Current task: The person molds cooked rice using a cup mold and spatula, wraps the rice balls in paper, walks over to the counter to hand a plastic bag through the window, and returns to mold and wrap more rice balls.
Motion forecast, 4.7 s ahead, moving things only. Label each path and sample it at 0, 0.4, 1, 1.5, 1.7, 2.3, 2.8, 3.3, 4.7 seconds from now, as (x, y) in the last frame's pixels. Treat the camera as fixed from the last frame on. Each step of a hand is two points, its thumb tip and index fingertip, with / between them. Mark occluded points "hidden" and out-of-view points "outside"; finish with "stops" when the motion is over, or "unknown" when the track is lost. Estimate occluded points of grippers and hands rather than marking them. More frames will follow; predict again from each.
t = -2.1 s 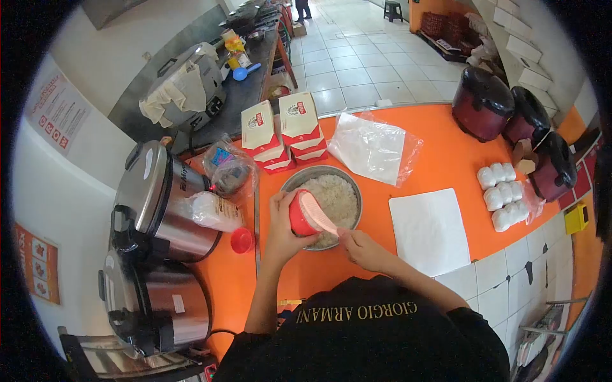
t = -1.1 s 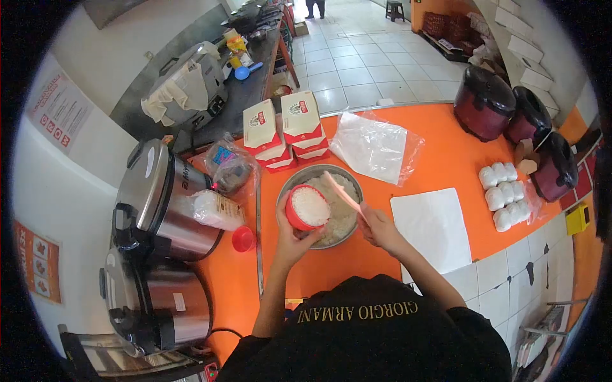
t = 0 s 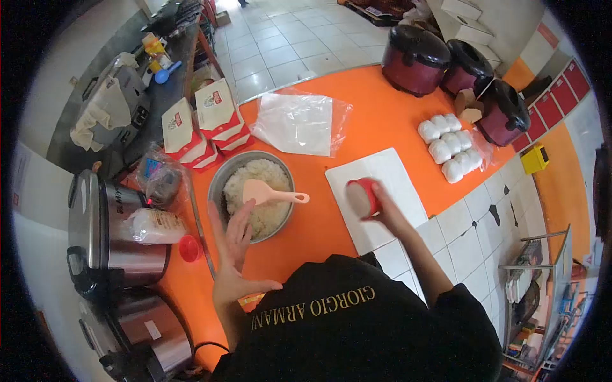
red cup mold: (363, 198) (382, 197) (424, 179) (439, 177) stops
white wrapping paper sheet: (381, 196) (381, 196) (381, 196) (391, 195) (393, 196) (394, 220) (397, 212) (388, 208) (387, 219)
molded rice ball: (357, 200) (373, 202) (394, 204) (394, 204) (394, 204) (394, 204) (397, 215) (390, 217) (386, 221)
left hand: (284, 285)/(208, 199) (349, 265)/(345, 217) (366, 243)/(366, 239) (365, 233)/(365, 228) (369, 234)/(369, 226) (351, 227)/(346, 225) (385, 219)/(377, 198) (386, 222)/(371, 196) (368, 224)/(367, 208)
right hand: (372, 185)/(361, 181) (377, 205)/(386, 175) (415, 182)/(435, 165) (411, 219)/(417, 197) (416, 215)/(416, 205) (413, 210)/(414, 215) (420, 222)/(422, 222) (398, 178)/(401, 162) (398, 211)/(398, 205)

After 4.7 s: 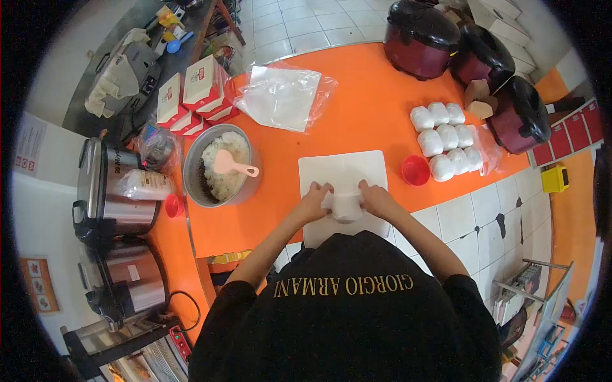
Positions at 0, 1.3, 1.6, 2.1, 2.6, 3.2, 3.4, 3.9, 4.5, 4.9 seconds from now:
red cup mold: (415, 170) (415, 170) (415, 170) (415, 170) (415, 170) (354, 161) (207, 201) (168, 170) (168, 173) (166, 175)
pink rice spatula: (232, 165) (232, 165) (232, 165) (232, 165) (232, 165) (232, 165) (231, 165) (239, 160) (253, 168) (243, 174)
white wrapping paper sheet: (345, 205) (374, 196) (377, 177) (381, 135) (399, 121) stops
molded rice ball: (345, 207) (374, 199) (376, 180) (381, 135) (399, 120) stops
left hand: (330, 207)/(331, 190) (353, 187)/(366, 179) (358, 199)/(364, 171) (331, 220)/(336, 194) (331, 196)/(328, 169) (287, 210)/(287, 187) (212, 215)/(211, 196) (181, 170)/(163, 173) (179, 172)/(164, 176) (176, 173)/(161, 180)
right hand: (364, 199)/(365, 193) (391, 184)/(365, 177) (393, 163)/(372, 159) (380, 125)/(389, 116) (394, 127)/(397, 108) (356, 183)/(358, 171) (242, 187)/(238, 175) (218, 157)/(223, 153) (229, 163)/(235, 158) (217, 177)/(227, 175)

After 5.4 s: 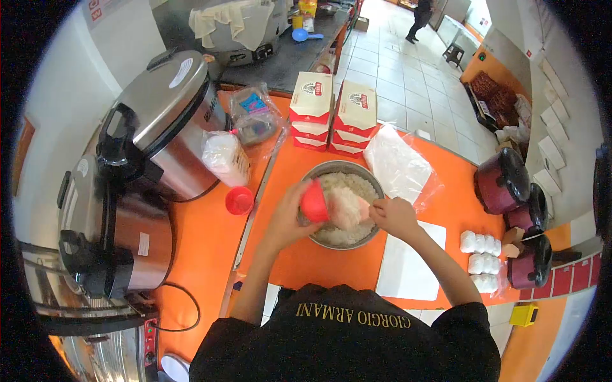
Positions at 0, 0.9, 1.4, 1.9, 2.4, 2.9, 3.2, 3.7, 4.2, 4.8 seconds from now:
red cup mold: (315, 202) (304, 199) (319, 206) (344, 205) (338, 206) (356, 212) stops
pink rice spatula: (355, 207) (322, 213) (350, 203) (346, 208) (329, 207) (346, 206) (332, 212) (330, 210) (332, 211) (331, 203)
left hand: (321, 219)/(311, 179) (311, 219)/(288, 185) (325, 225)/(308, 187) (345, 222)/(329, 182) (338, 229)/(327, 179) (343, 235)/(341, 183) (342, 234)/(342, 185) (340, 232)/(337, 180) (344, 230)/(339, 181) (347, 224)/(321, 182)
right hand: (369, 210)/(372, 211) (328, 214)/(337, 212) (366, 214)/(374, 212) (375, 235)/(377, 230) (362, 226)/(355, 232) (373, 227)/(360, 242) (370, 234)/(361, 242) (363, 237)/(353, 244) (365, 240)/(353, 250) (369, 226)/(357, 239)

